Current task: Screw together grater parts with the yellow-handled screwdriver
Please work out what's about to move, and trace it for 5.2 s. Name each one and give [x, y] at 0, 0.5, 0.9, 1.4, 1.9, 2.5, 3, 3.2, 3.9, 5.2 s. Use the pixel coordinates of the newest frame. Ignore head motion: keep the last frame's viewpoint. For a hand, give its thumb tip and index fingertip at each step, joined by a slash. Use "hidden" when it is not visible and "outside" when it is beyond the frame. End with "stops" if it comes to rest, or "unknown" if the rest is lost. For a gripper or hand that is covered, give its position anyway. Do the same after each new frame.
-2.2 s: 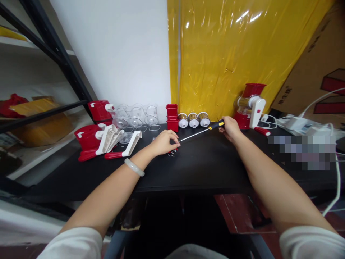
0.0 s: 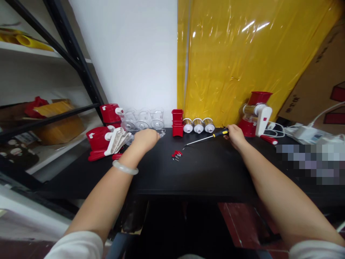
yellow and black screwdriver: [211, 136] [212, 136] [213, 135] [214, 135] [209, 135] [206, 136] [200, 130] stops
clear round plastic cover: [160, 133] [130, 131] [131, 133] [133, 133] [130, 137] stops
red food pusher: [260, 99] [260, 99] [260, 99] [260, 99] [260, 99] [260, 99] [260, 99] [260, 99] [255, 99] [216, 106]
white crank with red grip: [262, 125] [262, 125] [262, 125] [262, 125] [262, 125] [262, 125] [262, 125] [262, 125] [260, 125] [212, 144]
metal grater drum: [251, 111] [251, 111] [251, 111] [251, 111] [251, 111] [251, 111] [251, 111] [250, 111] [250, 110] [214, 124]
clear grater housing: [252, 112] [252, 112] [252, 112] [252, 112] [252, 112] [252, 112] [252, 112] [252, 112] [250, 112] [213, 123]
red grater base: [247, 128] [247, 128] [247, 128] [247, 128] [247, 128] [247, 128] [247, 128] [247, 128] [244, 125] [207, 144]
left hand: [158, 134]/[153, 139] [131, 135]/[129, 139] [132, 137]/[130, 140] [137, 136]/[130, 138] [175, 137]/[168, 141] [174, 138]/[171, 142] [175, 139]/[172, 142] [170, 133]/[169, 138] [173, 134]/[170, 142] [177, 135]/[176, 141]
right hand: [226, 126]/[227, 128] [225, 126]/[227, 128] [226, 125]/[227, 127] [226, 125]/[227, 127] [219, 126]/[221, 130] [216, 140]/[216, 135] [228, 122]/[229, 119] [242, 102]/[247, 95] [249, 97]/[258, 89] [204, 104]/[214, 102]

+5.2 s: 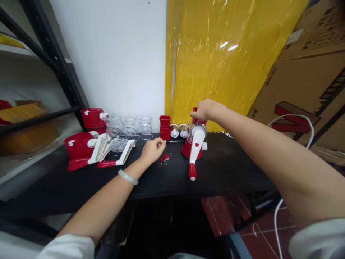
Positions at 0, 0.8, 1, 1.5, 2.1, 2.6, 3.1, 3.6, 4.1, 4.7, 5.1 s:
red food pusher: [198, 117] [198, 116] [198, 116] [193, 117] [192, 119] [192, 119] [193, 115] [188, 100] [179, 105] [166, 119] [164, 121]
white crank with red grip: [196, 150] [191, 142] [190, 144] [173, 141] [169, 142] stops
clear grater housing: [196, 131] [195, 128] [194, 128] [191, 130] [191, 132] [191, 132] [191, 128] [192, 119] stops
left hand: [166, 142]/[164, 148] [168, 145]/[166, 148] [166, 142]/[165, 144] [145, 126]/[149, 132] [188, 116]/[189, 105] [187, 117]/[190, 115] [188, 118]/[189, 109] [190, 115]/[184, 92] [188, 116]/[178, 91] [169, 122]/[165, 114] [165, 127]/[161, 124]
right hand: [188, 114]/[197, 113] [204, 122]/[200, 114] [197, 125]/[199, 123] [188, 124]/[200, 124] [203, 89]/[198, 95] [198, 112]/[194, 101] [196, 117]/[191, 103] [183, 106]/[192, 90] [176, 116]/[178, 93] [189, 107]/[184, 98] [188, 108]/[184, 102]

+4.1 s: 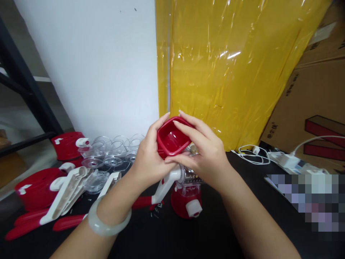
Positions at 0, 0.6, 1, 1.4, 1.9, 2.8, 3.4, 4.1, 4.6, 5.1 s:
red food pusher: [174, 137] [161, 143] [160, 144] [159, 142] [161, 142] [167, 140] [160, 143] stops
white crank with red grip: [163, 187] [163, 187] [163, 187] [163, 187] [163, 187] [163, 187] [163, 187] [163, 187] [162, 191] [167, 181]
left hand: [188, 155]/[171, 118] [165, 148]/[160, 138] [161, 153]/[156, 150] [162, 145]/[155, 147] [164, 142]/[160, 144] [163, 145]/[164, 145] [157, 154]/[161, 155] [158, 152]/[161, 148] [180, 182]/[178, 153] [177, 177]/[174, 166]
right hand: [166, 162]/[169, 124] [188, 143]/[181, 128] [187, 143]/[181, 131] [188, 142]/[183, 132] [200, 124]/[195, 128] [180, 143]/[176, 145] [182, 142]/[178, 142] [183, 141]/[180, 141] [227, 137]/[224, 146] [200, 183]/[197, 173]

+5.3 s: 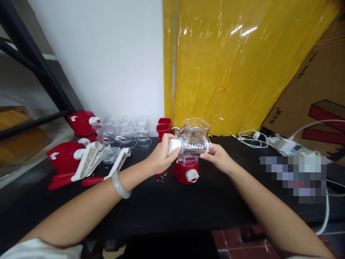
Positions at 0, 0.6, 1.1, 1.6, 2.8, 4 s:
white crank with red grip: [170, 153] [171, 152] [171, 153] [171, 152] [141, 163] [139, 168]
metal grater drum: [195, 146] [197, 145] [197, 144] [197, 143] [197, 145] [206, 132]
left hand: [179, 149]/[176, 141] [180, 151]/[177, 143] [179, 151]/[177, 143] [178, 150]/[175, 143] [154, 139]/[152, 145] [153, 147]/[150, 153]
right hand: [199, 157]/[196, 151] [201, 156]/[198, 151] [201, 156]/[198, 153] [201, 156]/[198, 151] [202, 155]/[200, 150] [201, 128]/[208, 130]

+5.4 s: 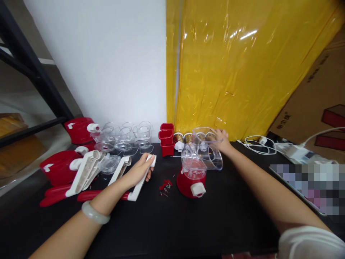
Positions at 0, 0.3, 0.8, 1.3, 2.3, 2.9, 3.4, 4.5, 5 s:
clear grater housing: [201, 153] [201, 153] [201, 153] [198, 155] [197, 153] [207, 147] [238, 145] [208, 160] [208, 159]
red grater base: [191, 184] [191, 184] [191, 184] [193, 184] [192, 183] [192, 183] [192, 176] [43, 151] [48, 150]
left hand: [156, 156]/[153, 161] [160, 163]/[159, 166] [176, 182]/[180, 167] [187, 197]/[187, 170] [186, 195]/[188, 172] [184, 194]/[186, 171] [195, 198]/[190, 153] [62, 152]/[6, 133] unknown
right hand: [210, 134]/[212, 129] [211, 131]/[210, 124] [220, 128]/[209, 125] [187, 138]/[194, 134] [195, 144]/[187, 131] [214, 136]/[204, 114] [231, 132]/[229, 114] [205, 152]/[199, 135] [204, 151]/[199, 135]

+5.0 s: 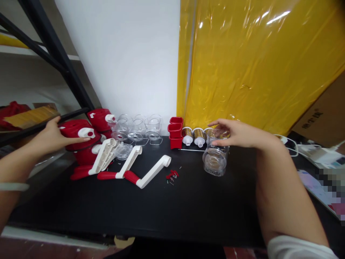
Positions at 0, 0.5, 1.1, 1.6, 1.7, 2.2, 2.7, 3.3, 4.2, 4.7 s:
yellow and black screwdriver: [197, 150] [197, 150] [197, 150] [197, 150] [197, 150] [197, 150] [197, 150] [203, 161] [207, 163] [207, 169]
white crank with red grip: [151, 173] [151, 173] [151, 174] [151, 174] [150, 174] [150, 174] [150, 174] [158, 157] [156, 159] [153, 157]
clear grater housing: [216, 153] [215, 152] [204, 154] [211, 147] [222, 142] [244, 146] [246, 158] stops
right hand: [212, 145]/[208, 129] [211, 144]/[206, 129] [199, 148]/[197, 134] [212, 137]/[214, 126] [224, 133]/[227, 122] [243, 138]/[248, 127] [220, 125]/[224, 117] [211, 155]/[209, 147] [217, 153]/[217, 149] [215, 149]/[215, 142]

